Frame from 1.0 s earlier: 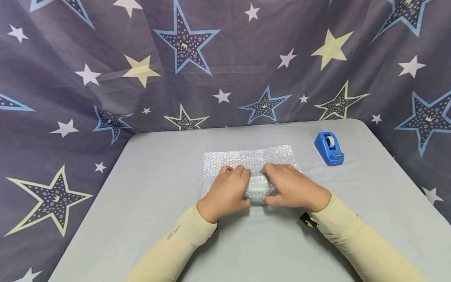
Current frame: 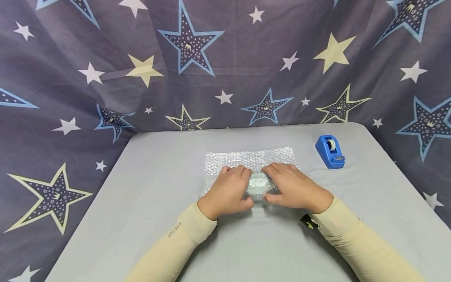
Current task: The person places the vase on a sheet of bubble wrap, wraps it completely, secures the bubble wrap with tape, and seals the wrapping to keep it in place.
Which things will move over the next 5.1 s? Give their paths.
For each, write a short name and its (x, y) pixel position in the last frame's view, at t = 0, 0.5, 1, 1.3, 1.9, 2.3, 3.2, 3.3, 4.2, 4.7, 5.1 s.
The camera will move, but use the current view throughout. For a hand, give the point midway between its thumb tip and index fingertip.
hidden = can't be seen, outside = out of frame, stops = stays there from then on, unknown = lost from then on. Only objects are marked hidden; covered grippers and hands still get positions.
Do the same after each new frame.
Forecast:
bubble-wrapped vase: (258, 186) (258, 186) (257, 186) (258, 185) (257, 185) (258, 188) (259, 195) stops
left hand: (244, 186) (244, 186) (243, 185) (243, 185) (242, 184) (242, 187) (242, 196) (241, 197) (242, 195) stops
right hand: (257, 183) (257, 182) (258, 186) (259, 188) (258, 187) (260, 191) (262, 196) (261, 196) (261, 194) stops

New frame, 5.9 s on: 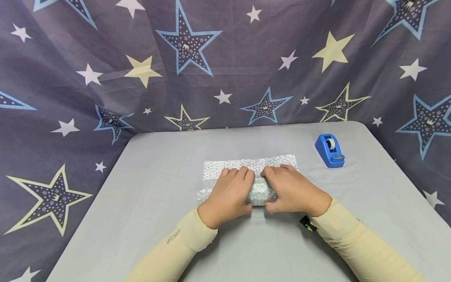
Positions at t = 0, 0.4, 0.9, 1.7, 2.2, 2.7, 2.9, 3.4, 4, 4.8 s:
right hand: (259, 191) (258, 190) (257, 184) (256, 187) (255, 187) (255, 186) stops

